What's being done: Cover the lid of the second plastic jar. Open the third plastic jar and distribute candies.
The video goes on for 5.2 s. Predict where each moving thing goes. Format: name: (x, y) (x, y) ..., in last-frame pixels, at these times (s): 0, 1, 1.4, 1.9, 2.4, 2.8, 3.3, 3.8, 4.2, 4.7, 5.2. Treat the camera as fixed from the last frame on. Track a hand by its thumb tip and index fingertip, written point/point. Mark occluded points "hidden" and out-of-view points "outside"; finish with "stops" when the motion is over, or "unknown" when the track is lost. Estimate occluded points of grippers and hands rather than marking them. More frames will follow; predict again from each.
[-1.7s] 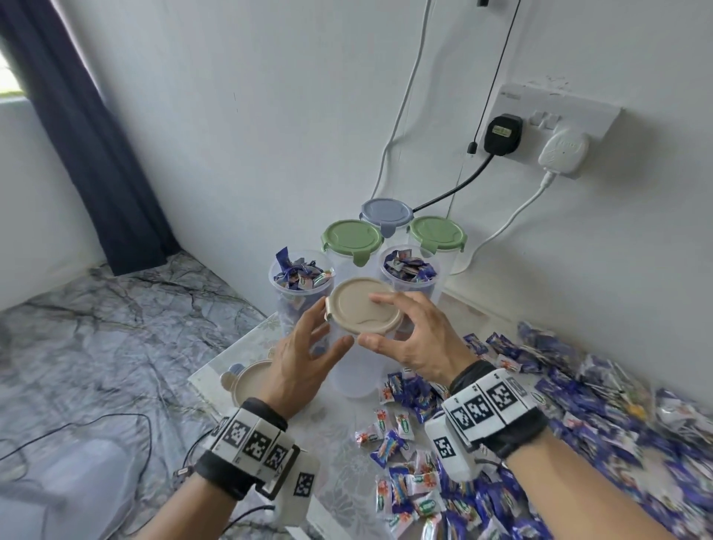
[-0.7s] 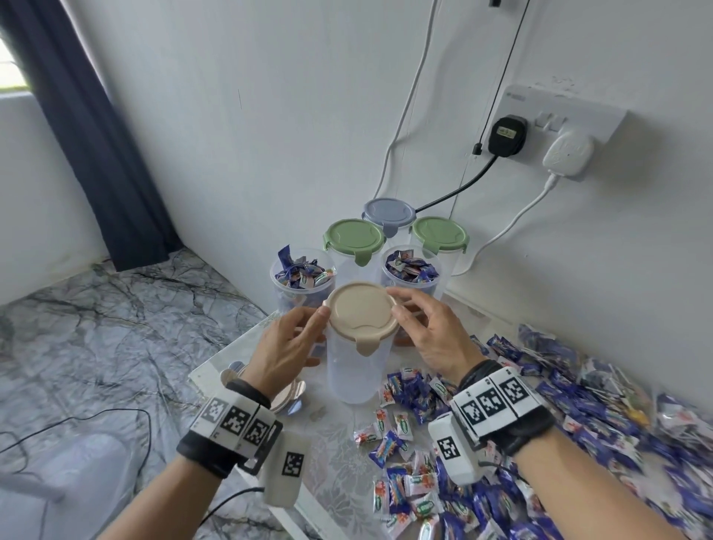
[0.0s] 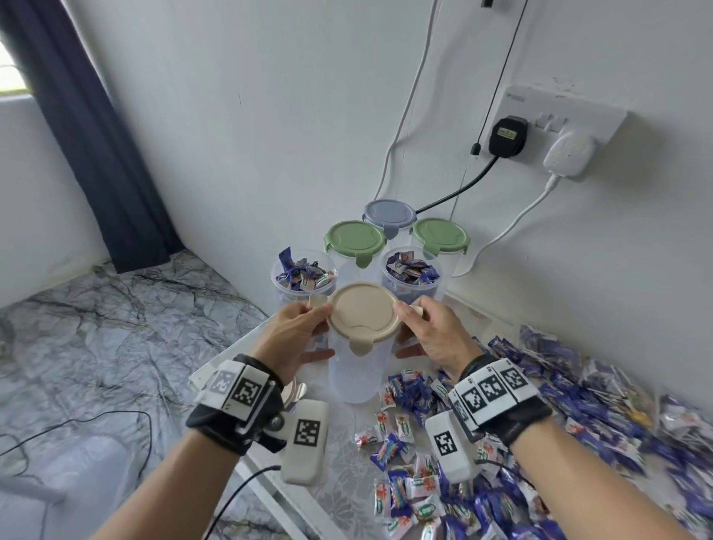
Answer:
beige round jar lid: (364, 311) (362, 312) (364, 311) (358, 300) (277, 372) (271, 381) stops
left hand: (331, 302)/(331, 314) (327, 302)/(330, 320) (329, 298)/(322, 316) (305, 287)/(310, 300) (219, 362)/(228, 358) (233, 368)/(230, 358) (234, 366)/(229, 360) (344, 423)/(347, 420) (491, 435)/(490, 414) (524, 430)/(502, 365) (517, 433)/(494, 371)
right hand: (396, 302)/(405, 319) (394, 299)/(397, 324) (394, 300)/(401, 318) (417, 296)/(411, 306) (327, 372)/(318, 369) (298, 388)/(293, 385) (294, 403)/(289, 387) (407, 429)/(403, 416) (568, 465)/(566, 449) outside outside

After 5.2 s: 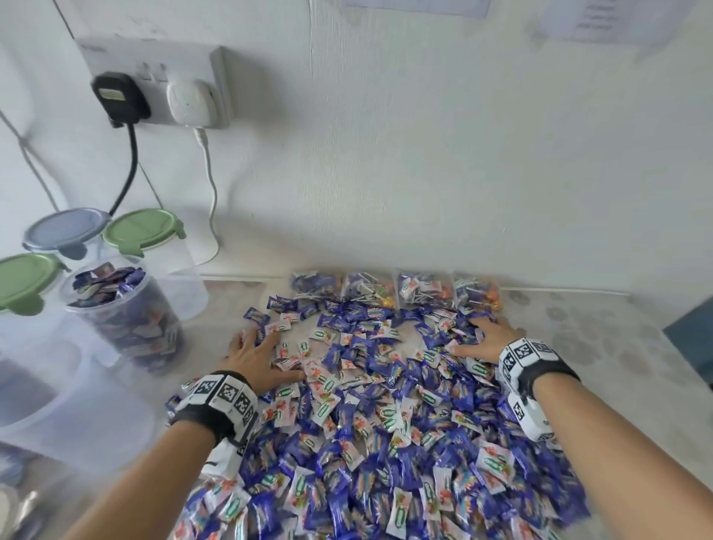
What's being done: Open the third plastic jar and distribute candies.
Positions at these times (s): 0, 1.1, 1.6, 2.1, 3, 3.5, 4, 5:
handful of wrapped candies: hidden (309, 364) (317, 367) (300, 344) (31, 339) (29, 372) (45, 478) hidden
handful of wrapped candies: hidden (434, 357) (435, 356) (437, 340) (289, 329) (258, 342) (247, 339) (6, 383)
left hand: (305, 374)/(277, 330) (318, 377)/(320, 355) (320, 366)/(325, 357) (312, 346)/(316, 337) (75, 340)/(82, 321) (62, 382)/(67, 363) (40, 393)/(47, 373) (63, 428)/outside
right hand: (445, 346)/(472, 318) (431, 365)/(425, 342) (430, 366)/(425, 347) (426, 348)/(422, 328) (280, 343)/(276, 329) (250, 360)/(243, 344) (235, 358)/(229, 342) (9, 405)/outside

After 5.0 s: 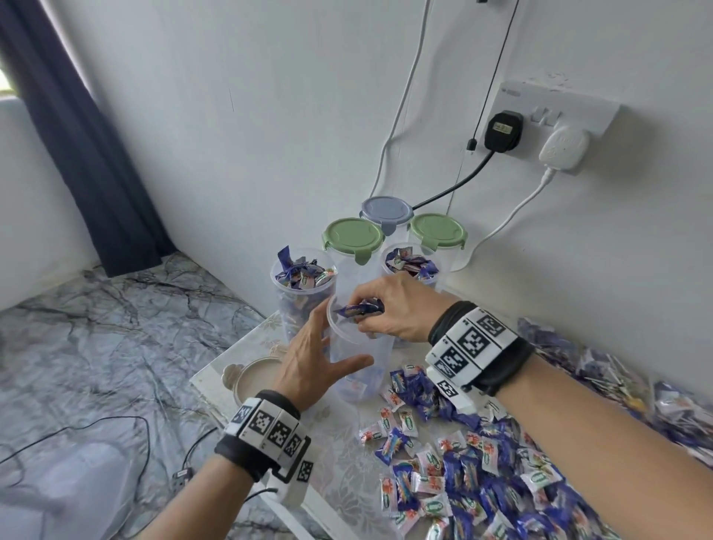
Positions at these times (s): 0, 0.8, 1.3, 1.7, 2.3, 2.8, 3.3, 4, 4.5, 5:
handful of wrapped candies: hidden hidden hidden hidden hidden hidden (594, 429) (588, 415) (574, 385) (514, 333)
handful of wrapped candies: hidden hidden hidden hidden hidden hidden (677, 478) (708, 481) (701, 445) (596, 368)
left hand: (373, 358)/(339, 296) (372, 360)/(339, 296) (377, 394)/(345, 386) (482, 434)/(457, 408) (593, 467)/(588, 396) (582, 459)/(607, 408) (593, 455)/(612, 425) (589, 421)/(594, 419) (577, 394)/(585, 395) (520, 345)/(532, 339)
right hand: (359, 325)/(351, 314) (372, 303)/(357, 290) (498, 351)/(490, 338) (587, 410)/(578, 393) (674, 485)/(697, 444) (665, 494)/(681, 442) (670, 488)/(662, 448) (710, 490)/(692, 470) (685, 446)/(674, 435) (581, 372)/(571, 366)

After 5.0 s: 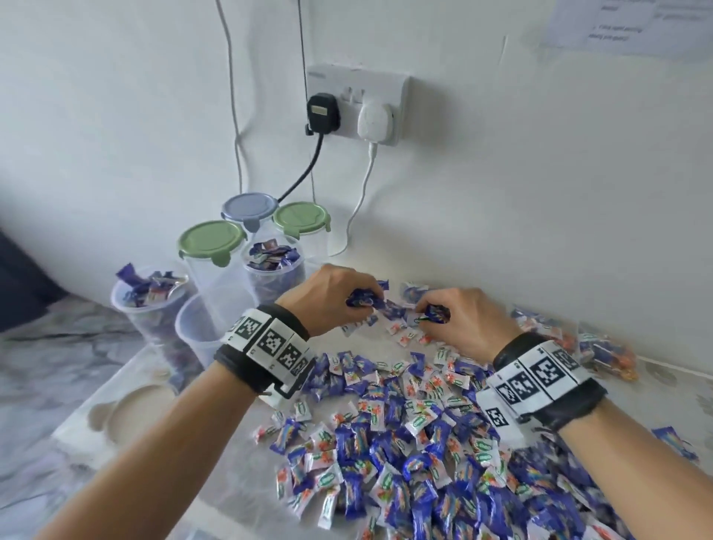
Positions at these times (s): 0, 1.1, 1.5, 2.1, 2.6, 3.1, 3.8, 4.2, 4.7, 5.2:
handful of wrapped candies: (363, 299) (229, 312) hidden hidden hidden hidden hidden hidden hidden hidden
handful of wrapped candies: (433, 314) (308, 297) (298, 291) (225, 279) (213, 312) hidden hidden hidden hidden hidden
left hand: (369, 309)/(379, 301) (237, 327)/(244, 312) (236, 325)/(236, 296) (236, 355)/(179, 286) (236, 354)/(188, 296) (237, 356)/(197, 294) (353, 378)/(353, 343) (389, 433)/(389, 365) (393, 420)/(397, 374) (382, 395)/(386, 380)
right hand: (422, 320)/(416, 317) (298, 309)/(290, 307) (290, 306)/(281, 303) (218, 291)/(209, 286) (205, 327)/(195, 322) (226, 299)/(223, 298) (399, 353)/(396, 340) (435, 453)/(447, 381) (447, 440)/(442, 398) (478, 412)/(463, 403)

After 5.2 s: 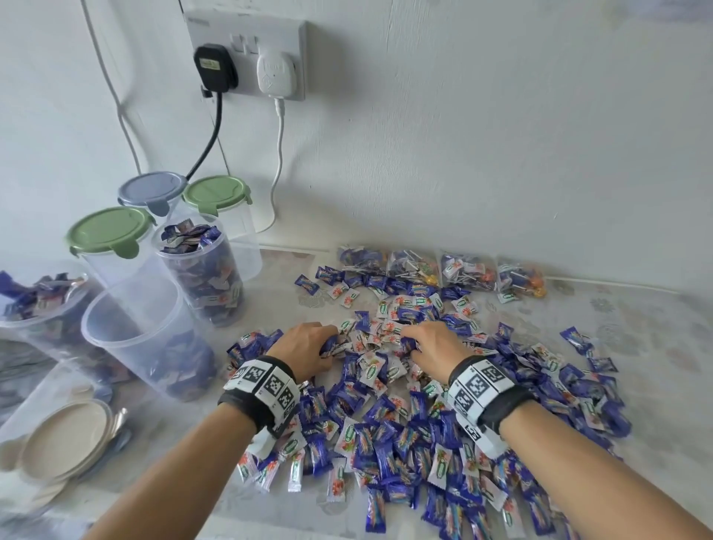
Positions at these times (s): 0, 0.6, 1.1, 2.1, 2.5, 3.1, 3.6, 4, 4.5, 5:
handful of wrapped candies: (331, 345) (301, 311) (187, 276) hidden hidden hidden hidden hidden hidden hidden
handful of wrapped candies: (409, 344) (393, 312) (293, 272) (221, 266) (174, 258) (126, 298) hidden hidden hidden hidden
left hand: (332, 356)/(333, 342) (310, 322)/(319, 304) (209, 288)/(212, 265) (152, 293)/(146, 280) (158, 338)/(91, 283) (160, 346)/(102, 304) (160, 351)/(103, 310) (196, 395)/(173, 407) (339, 387)/(327, 357) (400, 402)/(401, 337)
right hand: (421, 350)/(408, 346) (391, 320)/(375, 315) (294, 282)/(281, 284) (223, 277)/(208, 280) (171, 272)/(158, 272) (120, 313)/(105, 313) (121, 289)/(116, 293) (224, 299)/(223, 300) (387, 340)/(386, 323) (463, 412)/(469, 346)

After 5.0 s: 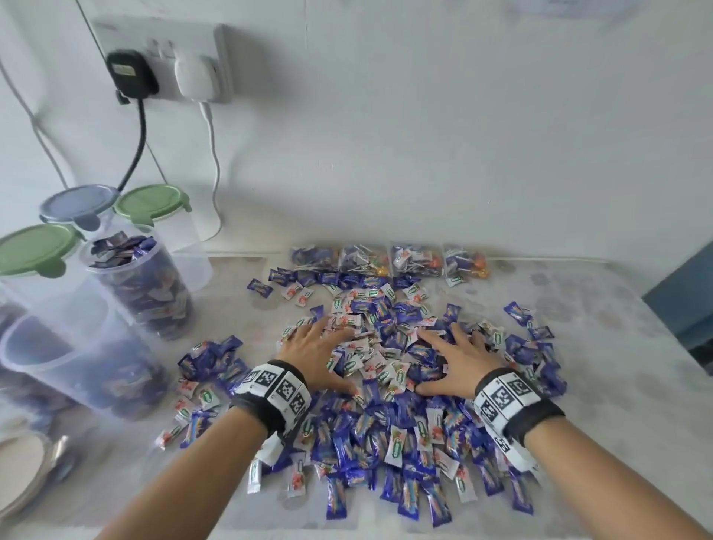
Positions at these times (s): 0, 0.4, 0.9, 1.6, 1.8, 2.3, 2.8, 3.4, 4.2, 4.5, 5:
handful of wrapped candies: hidden hidden (334, 343) (308, 311) (282, 299) (160, 283) (63, 321) hidden hidden hidden hidden
handful of wrapped candies: hidden hidden (430, 345) (419, 310) (396, 293) (277, 261) (172, 266) (126, 269) (57, 326) (76, 346) (76, 346)
left hand: (356, 391)/(353, 329) (351, 372)/(352, 334) (338, 360)/(338, 335) (315, 317)/(318, 312) (296, 304)/(297, 298) (180, 291)/(180, 279) (87, 324)/(88, 310) (93, 353)/(17, 301) (99, 357)/outside (101, 356)/outside (104, 354)/(27, 304)
right hand: (416, 392)/(419, 330) (422, 372)/(417, 336) (445, 356)/(425, 337) (413, 318)/(404, 313) (386, 303)/(377, 299) (267, 272)/(253, 270) (167, 273)/(146, 276) (116, 278)/(96, 278) (50, 336)/(30, 339) (46, 339)/(17, 336) (86, 301)/(74, 300)

